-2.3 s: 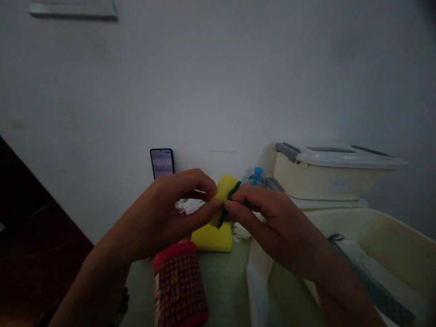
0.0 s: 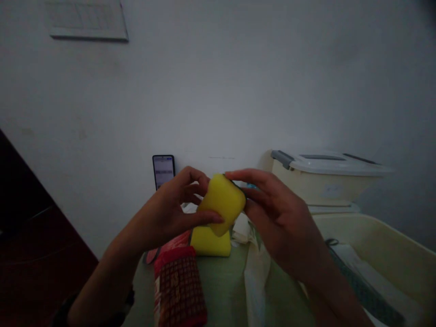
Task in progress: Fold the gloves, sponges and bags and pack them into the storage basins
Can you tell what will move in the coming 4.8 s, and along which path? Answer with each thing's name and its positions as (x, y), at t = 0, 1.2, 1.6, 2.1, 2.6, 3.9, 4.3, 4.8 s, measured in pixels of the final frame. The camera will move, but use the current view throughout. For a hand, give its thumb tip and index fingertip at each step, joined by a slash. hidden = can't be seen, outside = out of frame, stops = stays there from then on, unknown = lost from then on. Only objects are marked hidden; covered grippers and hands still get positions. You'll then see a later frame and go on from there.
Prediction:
small yellow and green sponge: (221, 203) (224, 207) (214, 218) (226, 195) (234, 186) (228, 190) (231, 190) (224, 191)
left hand: (219, 219)/(206, 192) (211, 213)/(223, 209) (215, 213)/(220, 209) (211, 207)/(222, 203) (225, 199)/(235, 195) (201, 168)/(238, 175) (206, 171)/(240, 178) (224, 186)/(232, 183)
right hand: (247, 204)/(233, 184) (223, 222)/(222, 205) (220, 229)/(212, 219) (226, 207)/(222, 196) (232, 194)/(237, 182) (230, 197)/(235, 183) (231, 196)/(239, 181) (227, 201)/(231, 187)

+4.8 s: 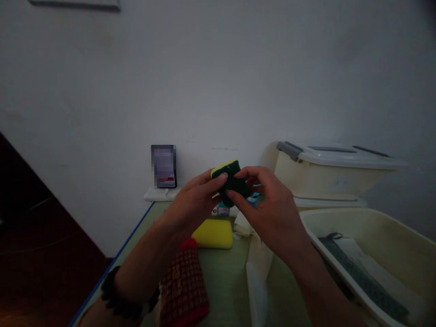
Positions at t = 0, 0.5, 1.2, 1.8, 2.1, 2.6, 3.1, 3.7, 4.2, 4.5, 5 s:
small yellow and green sponge: (229, 182) (228, 189) (252, 203) (285, 213) (343, 226) (354, 238) (365, 243) (376, 245) (368, 246) (374, 249) (393, 245)
open cream plastic basin: (368, 267) (368, 267) (368, 267) (368, 267) (368, 267) (358, 274) (371, 285) (368, 278) (339, 262) (341, 265) (364, 274)
left hand: (229, 176)/(237, 173) (234, 182)/(238, 180) (245, 200)/(248, 192) (275, 224)/(268, 195) (327, 229)/(322, 211) (322, 239)/(328, 224) (318, 245)/(333, 235) (319, 245)/(328, 244) (294, 210)/(291, 225) (294, 209)/(289, 223) (312, 229)/(312, 247)
right hand: (232, 192)/(236, 178) (236, 188)/(236, 181) (252, 205)/(246, 190) (286, 220)/(284, 198) (337, 227)/(342, 214) (350, 237)/(336, 226) (351, 236)/(329, 234) (380, 251)/(359, 249) (363, 251)/(345, 243) (370, 254)/(352, 248) (390, 246)/(361, 235)

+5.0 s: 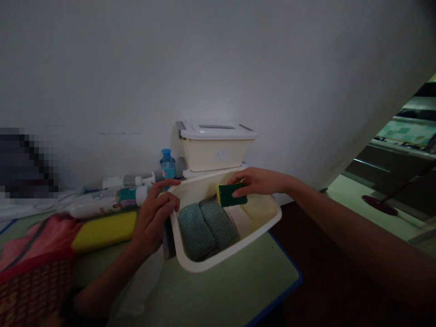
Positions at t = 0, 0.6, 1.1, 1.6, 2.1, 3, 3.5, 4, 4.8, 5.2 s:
small yellow and green sponge: (232, 194) (201, 213) (202, 210) stops
large yellow and green sponge: (106, 232) (106, 232) (106, 232) (106, 232) (106, 232) (109, 231) (114, 231) (97, 216) (90, 235) (100, 237)
open cream plastic basin: (222, 220) (227, 216) (228, 214) (232, 210) stops
left hand: (173, 200)/(176, 215) (184, 200)/(187, 209) (183, 196)/(185, 197) (174, 199)/(177, 191) (79, 229)/(88, 230) (80, 249)/(109, 227) (86, 255)/(110, 223) (62, 228)/(92, 203) (80, 257)/(106, 214) (88, 252)/(98, 236)
right hand: (234, 195)/(226, 193) (207, 212)/(206, 213) (204, 205)/(217, 210) (209, 200)/(218, 204) (114, 228)/(127, 236) (129, 241)/(124, 230) (133, 242)/(127, 221) (115, 226)/(127, 211) (78, 263)/(111, 211) (93, 249)/(108, 229)

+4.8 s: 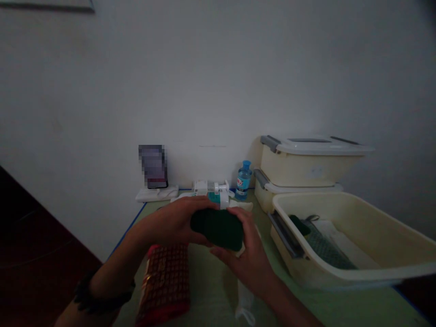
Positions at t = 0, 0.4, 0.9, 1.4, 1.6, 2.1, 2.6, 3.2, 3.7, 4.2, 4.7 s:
large yellow and green sponge: (217, 228) (220, 231) (216, 222) (216, 223) (215, 227) (223, 218) (216, 217) (224, 230) (222, 237) (220, 243) (228, 229)
left hand: (213, 245)/(220, 212) (216, 242)/(213, 229) (208, 227)/(217, 188) (214, 227)/(217, 207) (211, 228)/(211, 213) (203, 217)/(210, 207) (211, 217)/(211, 191) (221, 248)/(234, 204) (220, 256)/(235, 213) (216, 257)/(231, 221) (221, 237)/(224, 225)
right hand: (212, 249)/(229, 211) (218, 241)/(224, 226) (228, 232)/(233, 213) (219, 242)/(226, 227) (220, 242)/(226, 226) (235, 232)/(240, 220) (225, 242)/(234, 236) (217, 247)/(232, 208) (217, 258)/(235, 214) (220, 261)/(230, 224) (225, 241)/(244, 217)

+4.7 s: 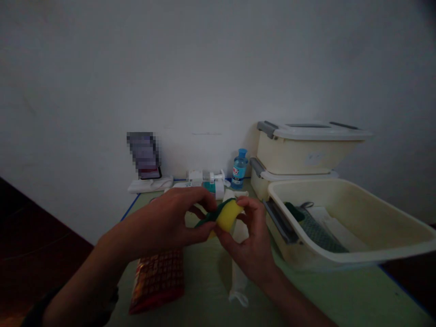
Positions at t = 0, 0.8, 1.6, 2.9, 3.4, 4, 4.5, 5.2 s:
large yellow and green sponge: (221, 217) (221, 218) (218, 219) (207, 202) (209, 188) (205, 189) (208, 194) (213, 189)
left hand: (213, 226)/(216, 214) (211, 224)/(215, 230) (208, 229)/(216, 232) (193, 214)/(202, 179) (198, 202)/(198, 172) (195, 214)/(191, 162) (198, 211)/(196, 178) (203, 202)/(201, 176)
right hand: (218, 229)/(238, 205) (221, 228)/(226, 215) (214, 234)/(223, 216) (228, 204)/(231, 183) (226, 198)/(225, 173) (221, 205)/(215, 165) (223, 204)/(211, 181) (222, 208)/(212, 170)

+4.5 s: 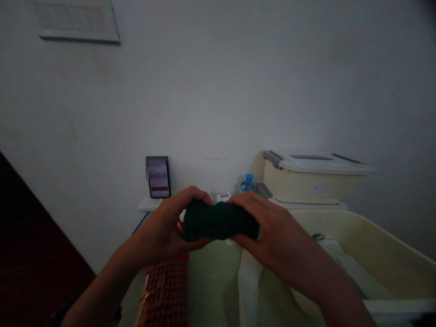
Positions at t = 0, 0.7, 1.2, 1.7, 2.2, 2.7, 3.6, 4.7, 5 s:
large yellow and green sponge: (221, 222) (225, 217) (239, 212) (291, 225) (336, 235) (331, 227) (347, 279) (325, 280) (324, 274)
left hand: (211, 239)/(210, 206) (215, 229)/(214, 204) (231, 231)/(229, 201) (285, 243)/(273, 202) (332, 258)/(322, 218) (325, 239)/(317, 206) (310, 226)/(315, 227) (311, 227)/(316, 233) (311, 228)/(316, 233)
right hand: (234, 233)/(224, 209) (233, 237)/(224, 199) (247, 220)/(245, 189) (308, 248)/(289, 201) (340, 233)/(329, 223) (335, 230)/(319, 212) (352, 275)/(324, 258) (330, 273)/(313, 250) (345, 292)/(300, 241)

